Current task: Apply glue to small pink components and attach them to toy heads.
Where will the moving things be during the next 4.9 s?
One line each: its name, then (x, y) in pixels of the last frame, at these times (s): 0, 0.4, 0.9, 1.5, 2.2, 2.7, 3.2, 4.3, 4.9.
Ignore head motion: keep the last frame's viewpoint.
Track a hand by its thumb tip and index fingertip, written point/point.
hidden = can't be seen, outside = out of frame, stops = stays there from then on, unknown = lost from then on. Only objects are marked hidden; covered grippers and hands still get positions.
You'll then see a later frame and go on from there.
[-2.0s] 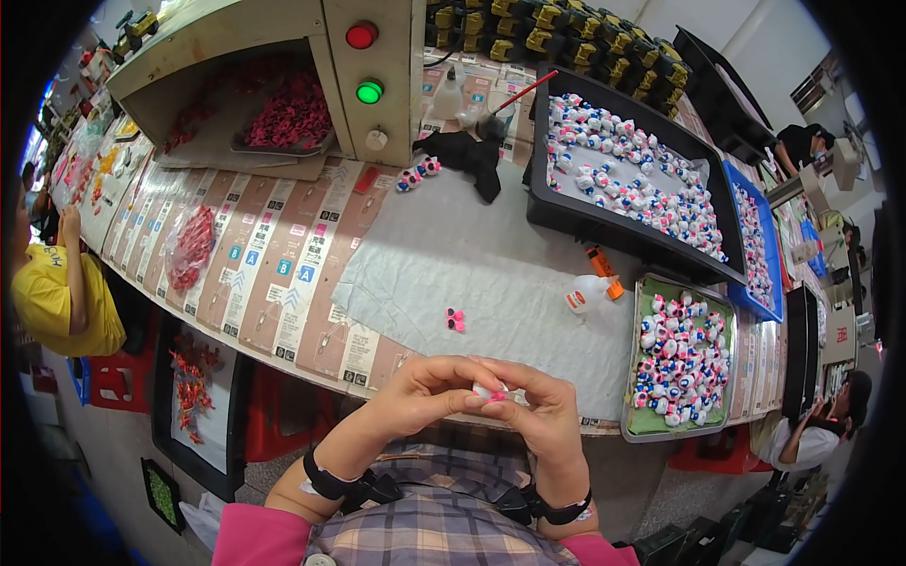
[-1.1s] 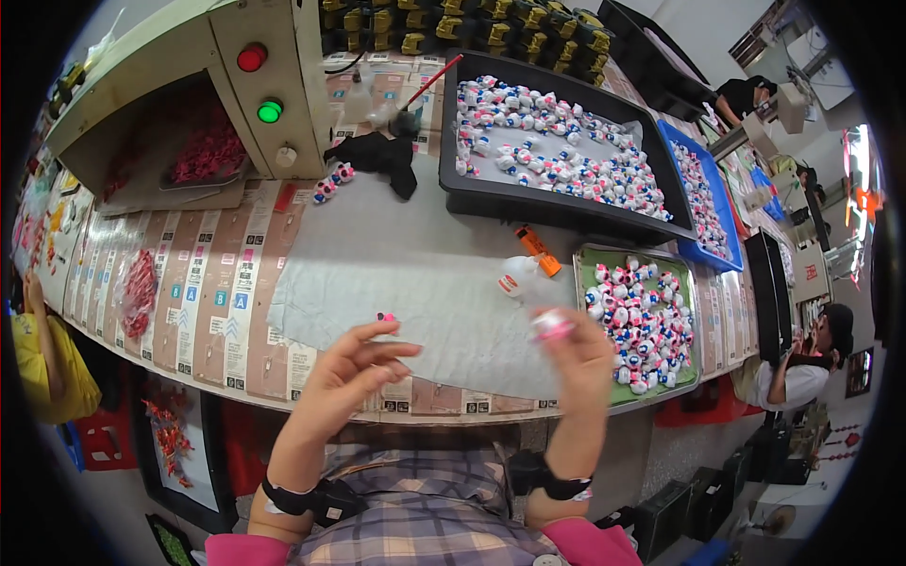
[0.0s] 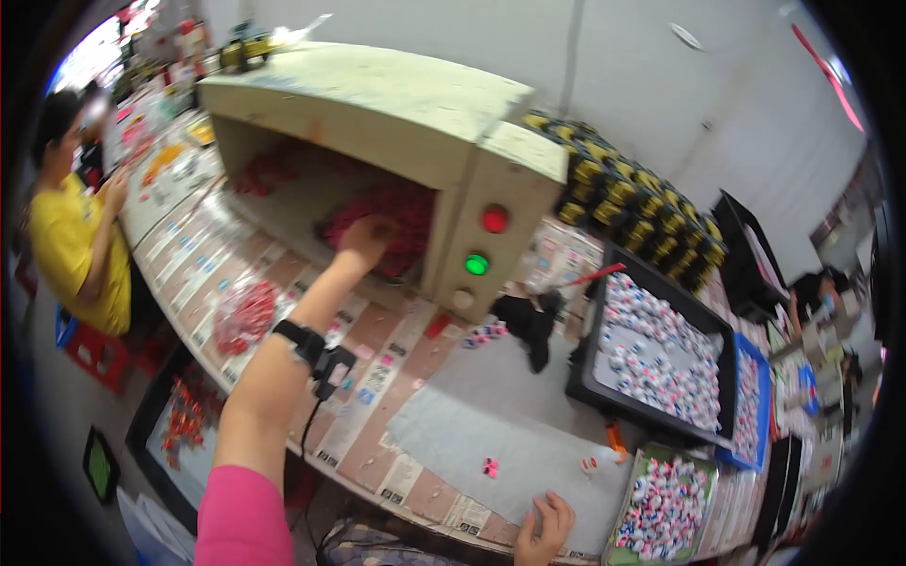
handful of white toy figures: hidden hidden hidden hidden (645, 312) (630, 314) (636, 303) (460, 377) (455, 409)
left hand: (389, 233)/(392, 228) (403, 252)/(408, 244) (507, 342)/(509, 335) (651, 324)/(639, 322) (629, 294)/(597, 294) (614, 282)/(587, 280) (629, 282)/(620, 289) (453, 361)/(448, 357) (444, 375)/(440, 363)
right hand: (528, 515)/(536, 501) (521, 512)/(528, 500) (704, 519)/(706, 501) (746, 349)/(730, 350) (679, 301)/(669, 310) (641, 282)/(630, 294) (642, 278)/(635, 284) (467, 357)/(474, 357) (463, 381)/(479, 365)

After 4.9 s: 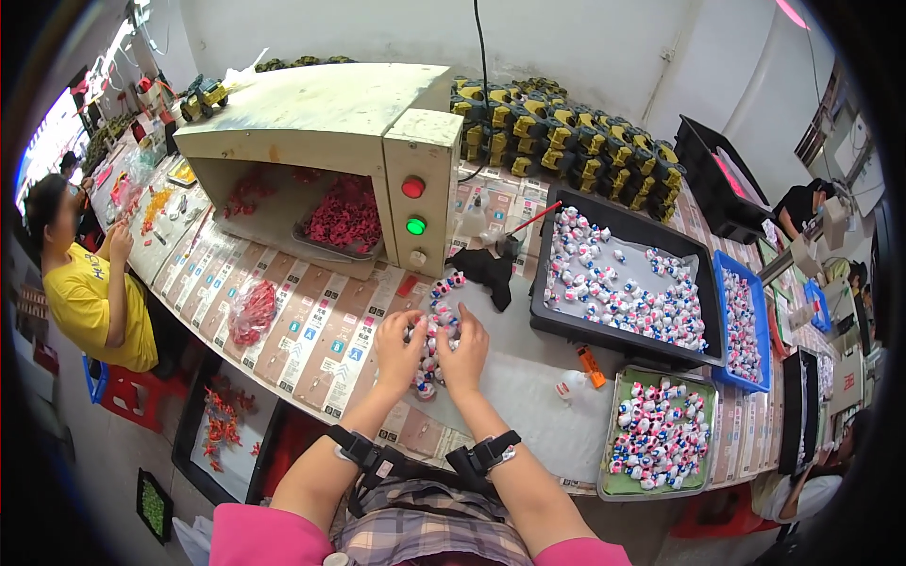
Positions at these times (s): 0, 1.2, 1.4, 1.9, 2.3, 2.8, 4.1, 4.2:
handful of white toy figures: (432, 351) (454, 352) stops
handful of white toy figures: hidden (609, 310) (600, 305) (591, 311) (588, 316) (589, 304) (392, 326) (395, 325)
left hand: (423, 325)/(420, 316) (581, 271)/(554, 268) (585, 283)/(569, 278) (580, 289)/(559, 284) (594, 285)/(567, 281) (589, 274)/(581, 277) (365, 326)/(378, 316) (365, 325)/(378, 317)
right hand: (441, 329)/(454, 314) (651, 287)/(663, 303) (629, 287)/(633, 299) (611, 279)/(611, 300) (599, 274)/(596, 299) (598, 265)/(583, 282) (380, 331)/(403, 309) (382, 331)/(406, 308)

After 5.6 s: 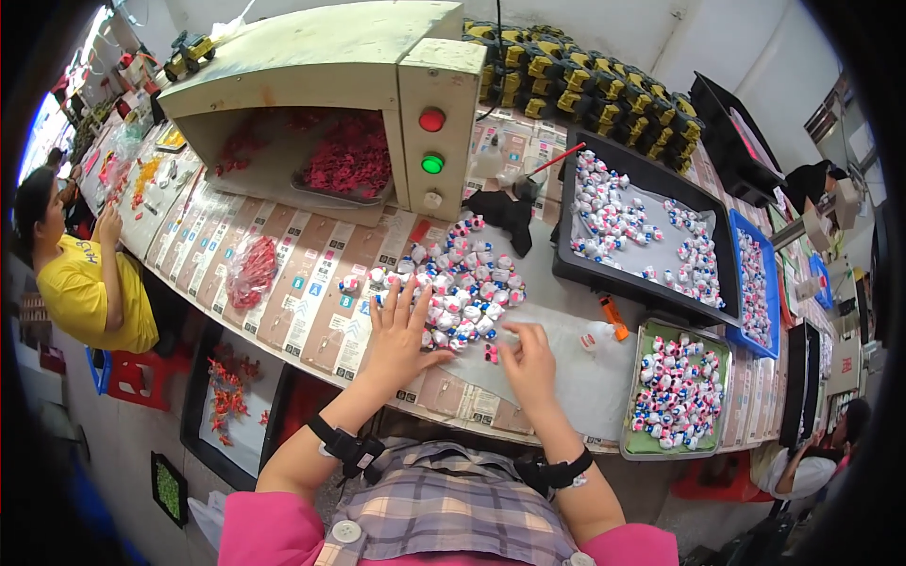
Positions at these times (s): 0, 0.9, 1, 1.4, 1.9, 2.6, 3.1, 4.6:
few small pink components: (493, 354) (508, 349) (478, 333) (362, 276) hidden hidden hidden hidden
handful of white toy figures: (422, 290) (400, 289) (400, 289) hidden hidden hidden hidden hidden
left hand: (446, 355)/(425, 289) (407, 348)/(391, 311) (401, 345)/(395, 314) (357, 247)/(369, 240) (337, 122)/(342, 118) (348, 126)/(356, 120) (262, 223)/(268, 214) (393, 94)/(402, 95)
right hand: (501, 345)/(507, 325) (507, 354)/(511, 351) (488, 344)/(493, 338) (461, 310)/(458, 295) (548, 403)/(554, 386) (545, 406)/(552, 386) (550, 400)/(555, 384) (523, 408)/(530, 391)

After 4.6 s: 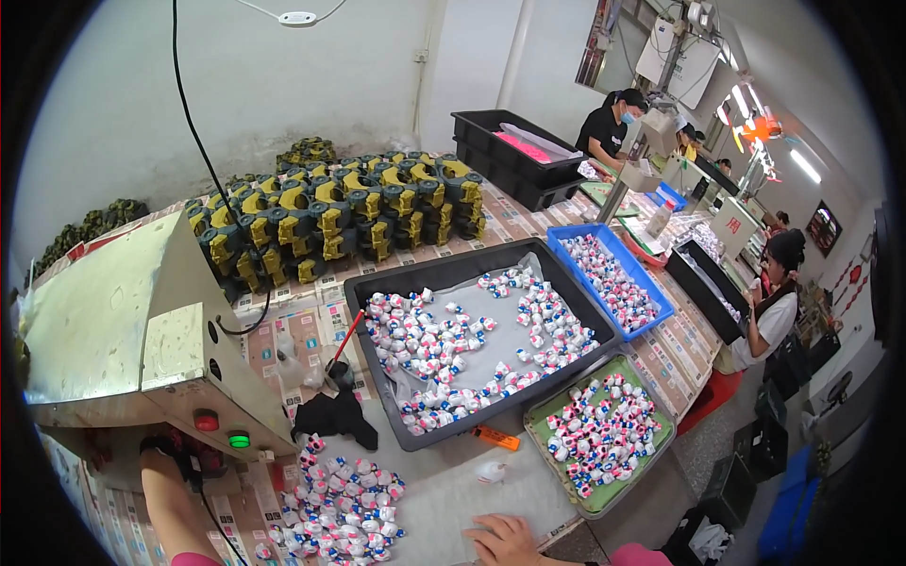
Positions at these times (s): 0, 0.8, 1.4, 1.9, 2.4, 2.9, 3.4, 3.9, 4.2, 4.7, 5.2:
white plastic glue bottle: (490, 473) (490, 473) (490, 461) (520, 489) (520, 496) (518, 496) (519, 495) (524, 496) (526, 518) outside outside
handful of small pink components: hidden (228, 532) (463, 540) hidden hidden hidden (403, 563) stops
white toy cat figure: hidden hidden hidden hidden hidden hidden hidden (397, 534) (440, 550) (455, 555) (458, 556)
left hand: (180, 321)/(189, 319) (189, 487)/(210, 512) (450, 502)/(463, 514) (482, 507)/(470, 509) (440, 532)/(435, 529) (440, 550)/(438, 543) (405, 524)/(392, 515) (415, 541)/(398, 524) (445, 563)/(431, 536) outside/(446, 545) outside/(450, 546)
right hand: (478, 547)/(472, 533) (483, 539)/(476, 527) (483, 472)/(493, 446) (512, 493)/(517, 476) (511, 499)/(513, 484) (512, 500)/(516, 481) (512, 500)/(515, 479) (514, 501)/(518, 482) (520, 521)/(522, 498) outside/(547, 533) outside/(526, 546)

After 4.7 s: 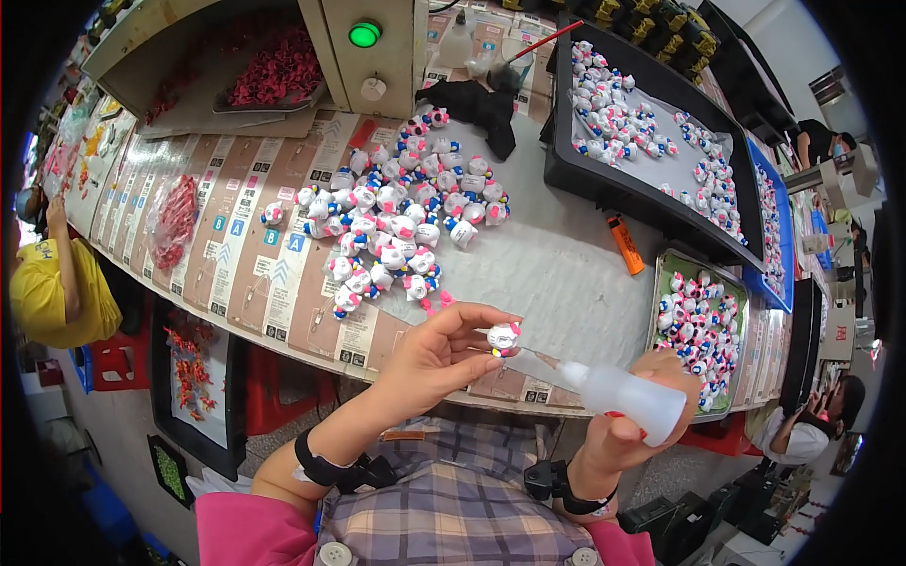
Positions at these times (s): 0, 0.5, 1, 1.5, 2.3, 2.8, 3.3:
white plastic glue bottle: (627, 399) (600, 396) (616, 400) (605, 390) (618, 279) (608, 273) (608, 273)
white toy cat figure: (503, 340) (505, 343) (503, 342) (504, 343) (373, 268) (386, 269) (396, 287)
left hand: (495, 364)/(503, 319) (497, 372)/(506, 323) (496, 366)/(506, 320) (493, 360)/(504, 321) (372, 288)/(363, 238) (387, 292)/(384, 248) (396, 310)/(392, 264)
right hand: (591, 438)/(653, 375) (557, 419)/(619, 376) (579, 429)/(634, 380) (574, 414)/(624, 373) (608, 282)/(629, 260) (635, 300)/(670, 286) (477, 330)/(475, 317)

